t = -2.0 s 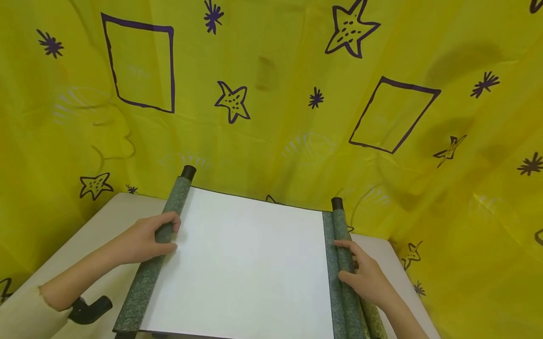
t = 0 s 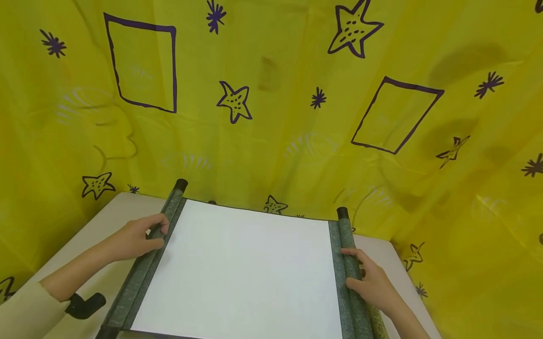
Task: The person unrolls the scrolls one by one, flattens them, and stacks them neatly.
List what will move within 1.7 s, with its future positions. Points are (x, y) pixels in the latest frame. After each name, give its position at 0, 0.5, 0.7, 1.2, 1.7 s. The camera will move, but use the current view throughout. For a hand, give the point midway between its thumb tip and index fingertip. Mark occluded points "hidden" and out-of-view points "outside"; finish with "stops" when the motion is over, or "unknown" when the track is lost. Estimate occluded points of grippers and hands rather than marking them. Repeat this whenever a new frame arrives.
right hand: (348, 264) (346, 267) (344, 267) (335, 261) (328, 259)

